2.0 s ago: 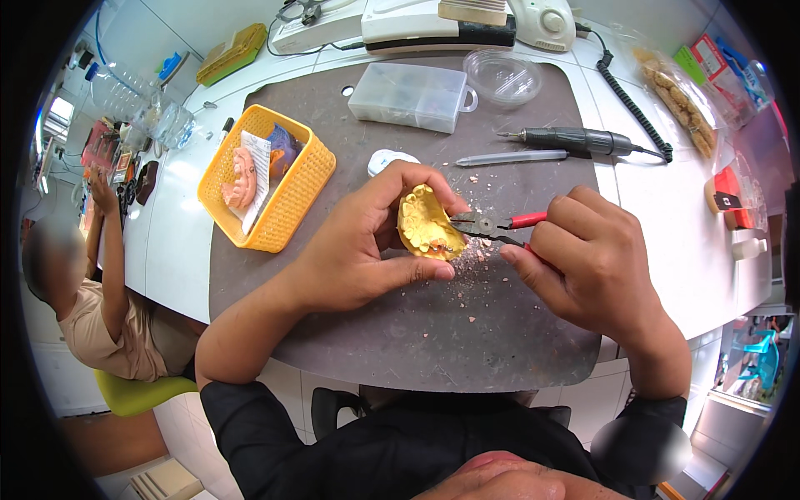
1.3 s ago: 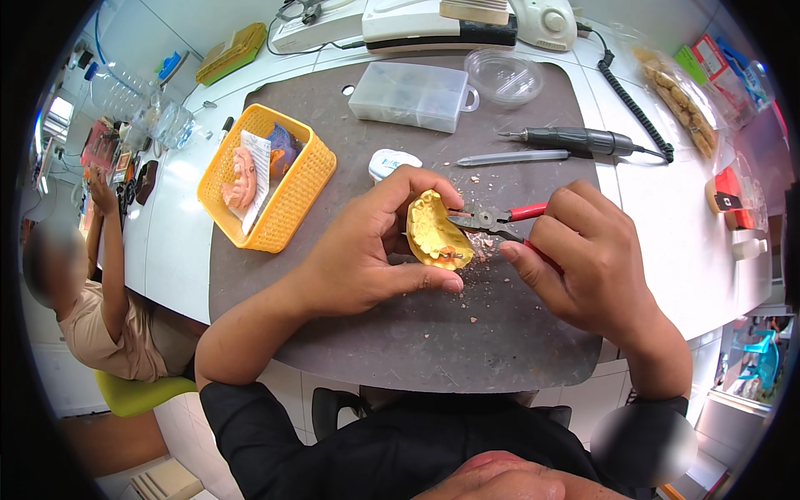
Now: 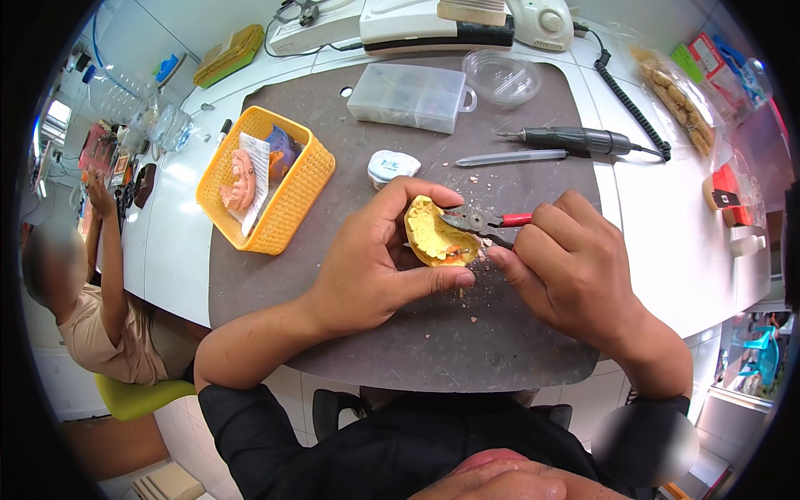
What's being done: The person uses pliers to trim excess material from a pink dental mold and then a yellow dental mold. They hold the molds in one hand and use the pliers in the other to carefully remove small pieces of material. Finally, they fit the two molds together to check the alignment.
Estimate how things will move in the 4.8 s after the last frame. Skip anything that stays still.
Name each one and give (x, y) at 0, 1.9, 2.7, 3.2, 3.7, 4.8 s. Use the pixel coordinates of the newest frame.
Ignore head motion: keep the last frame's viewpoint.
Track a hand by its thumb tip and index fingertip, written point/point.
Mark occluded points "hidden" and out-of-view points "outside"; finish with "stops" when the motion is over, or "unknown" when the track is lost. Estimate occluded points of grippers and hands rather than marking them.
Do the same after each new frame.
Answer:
right hand: (501, 256)/(534, 261) (504, 244)/(535, 244) stops

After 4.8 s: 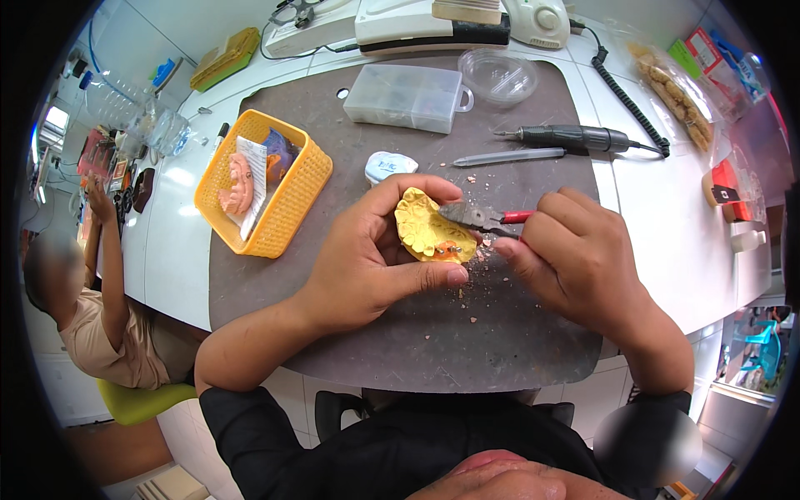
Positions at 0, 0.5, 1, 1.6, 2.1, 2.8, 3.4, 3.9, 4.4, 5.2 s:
yellow dental mold: (432, 229) (428, 224) (424, 223) (419, 218) (416, 216) (412, 217) (415, 223) (413, 220) (415, 239) (414, 232)
left hand: (461, 279)/(453, 190) (455, 271)/(448, 181) (456, 276)/(444, 194) (453, 264)/(441, 191) (447, 261)/(433, 190) (443, 258)/(429, 188) (444, 259)/(433, 196) (443, 257)/(432, 193) (443, 263)/(437, 212) (443, 261)/(434, 203)
right hand: (509, 249)/(538, 247) (510, 245)/(545, 246) (507, 249)/(546, 256) (520, 244)/(553, 246) (521, 247)/(550, 247) (523, 243)/(560, 245) stops

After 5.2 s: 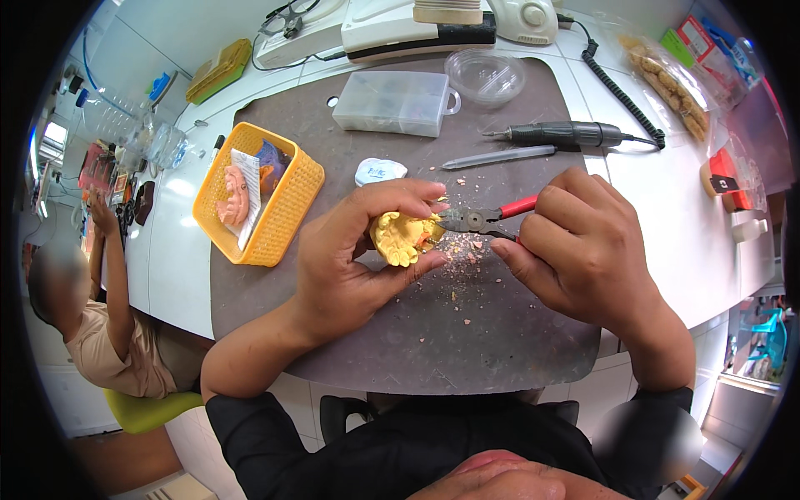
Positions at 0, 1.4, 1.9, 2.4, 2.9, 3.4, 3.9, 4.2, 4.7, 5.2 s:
yellow dental mold: (404, 236) (405, 228) (407, 230) (407, 226) (413, 232) (414, 235) (413, 236) (415, 236) (413, 233) (420, 240)
left hand: (434, 264)/(421, 207) (442, 272)/(416, 200) (443, 274)/(418, 205) (445, 273)/(426, 190) (448, 281)/(435, 199) (446, 283)/(433, 207) (447, 284)/(431, 210) (448, 286)/(432, 211) (449, 282)/(431, 204) (450, 288)/(448, 198)
right hand: (507, 246)/(548, 248) (499, 247)/(534, 244) (494, 247)/(528, 247) (497, 243)/(532, 243) (492, 247)/(527, 244) (493, 248)/(531, 249) (494, 248)/(531, 249) (493, 252)/(531, 254) (497, 246)/(533, 245) (490, 248)/(523, 243)

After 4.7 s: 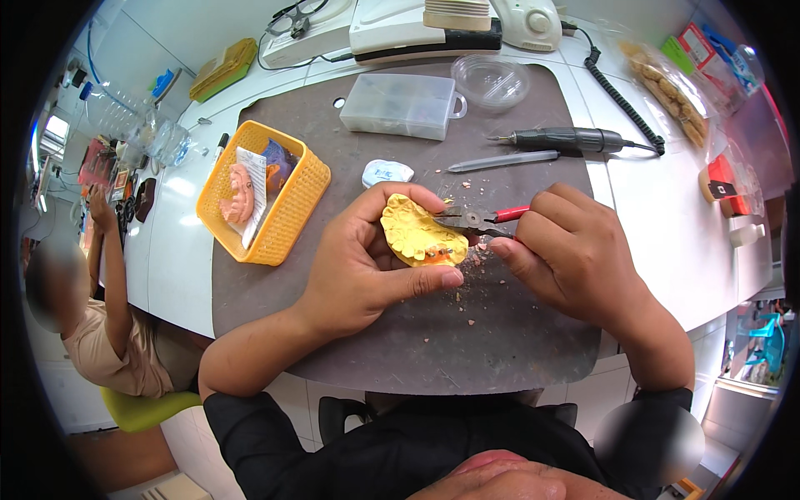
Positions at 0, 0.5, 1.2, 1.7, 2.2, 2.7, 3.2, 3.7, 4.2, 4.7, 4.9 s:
yellow dental mold: (420, 234) (427, 241) (430, 251) (431, 254) (434, 256) (434, 228) (462, 293) (495, 257) (517, 188) (526, 170) (523, 163)
red-handled pliers: (488, 221) (483, 223) (515, 189) (503, 216) (524, 236) stops
pink dental mold: (239, 195) (239, 195) (239, 195) (239, 195) (239, 195) (239, 195) (239, 195) (239, 195) (237, 193) (213, 156) (222, 149)
left hand: (454, 282)/(438, 206) (455, 289)/(454, 200) (458, 297)/(468, 200) (451, 307)/(454, 214) (445, 311)/(450, 228) (446, 277)/(447, 165) (453, 352)/(475, 221) (257, 164)/(269, 140) (222, 205)/(239, 156) (239, 167)/(212, 143) (261, 147)/(209, 135)
right hand: (501, 248)/(535, 247) (494, 250)/(526, 246) (527, 217)/(553, 221) (518, 241)/(539, 227) (524, 266)/(496, 239) (490, 248)/(478, 201) (489, 296)/(479, 266) (506, 265)/(484, 228) (510, 184)/(485, 171) (528, 188)/(487, 131) (538, 176)/(496, 123)

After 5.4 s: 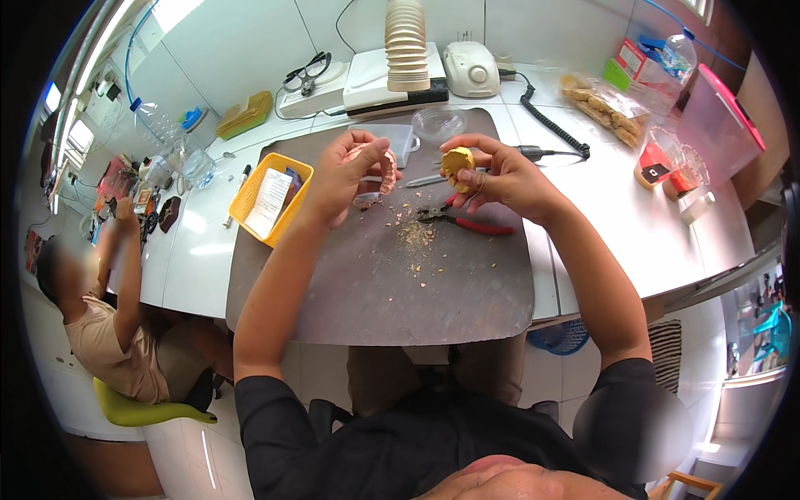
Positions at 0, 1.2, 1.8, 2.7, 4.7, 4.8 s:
yellow dental mold: (458, 166) (440, 191) (442, 192) (438, 198) (439, 212) (439, 212)
pink dental mold: (385, 170) (410, 207) (418, 199) (410, 198) (403, 228) (403, 228)
left hand: (382, 139)/(380, 146) (433, 223)/(430, 175) (442, 237)/(428, 156) (420, 215)/(413, 203) (416, 251)/(419, 262) (416, 251)/(419, 264)
right hand: (457, 168)/(443, 150) (442, 217)/(434, 175) (434, 223)/(447, 168) (432, 242)/(442, 189) (444, 252)/(434, 202) (445, 253)/(434, 203)

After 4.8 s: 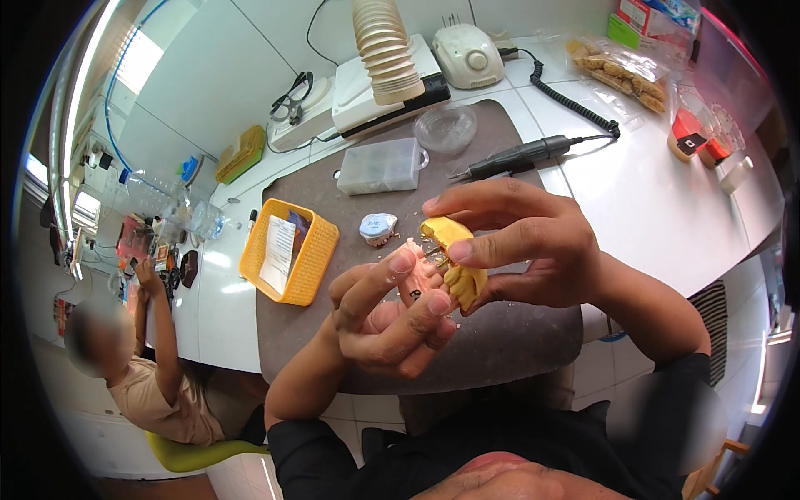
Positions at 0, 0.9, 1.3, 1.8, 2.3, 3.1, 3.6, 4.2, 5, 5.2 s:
yellow dental mold: (458, 261) (452, 230) (461, 221) (470, 242) (476, 245) (470, 235) (465, 230) (451, 228) (453, 235) (453, 236)
pink dental mold: (420, 278) (424, 261) (432, 249) (440, 251) (442, 251) (442, 252) (438, 249) (423, 249) (428, 251) (429, 252)
left hand: (440, 298)/(444, 323) (457, 311)/(408, 220) (449, 280)/(424, 211) (427, 256)/(430, 225) (427, 249)/(435, 224) (439, 266)/(438, 220) (453, 277)/(433, 210) (454, 289)/(405, 211) (460, 286)/(427, 236) (459, 283)/(432, 241)
right hand: (473, 303)/(449, 260) (450, 270)/(451, 211) (455, 226)/(466, 241) (452, 223)/(464, 232) (454, 224)/(480, 245) (454, 228)/(475, 245) (456, 227)/(460, 233) (468, 270)/(424, 191) (469, 259)/(425, 200) (469, 266)/(425, 204)

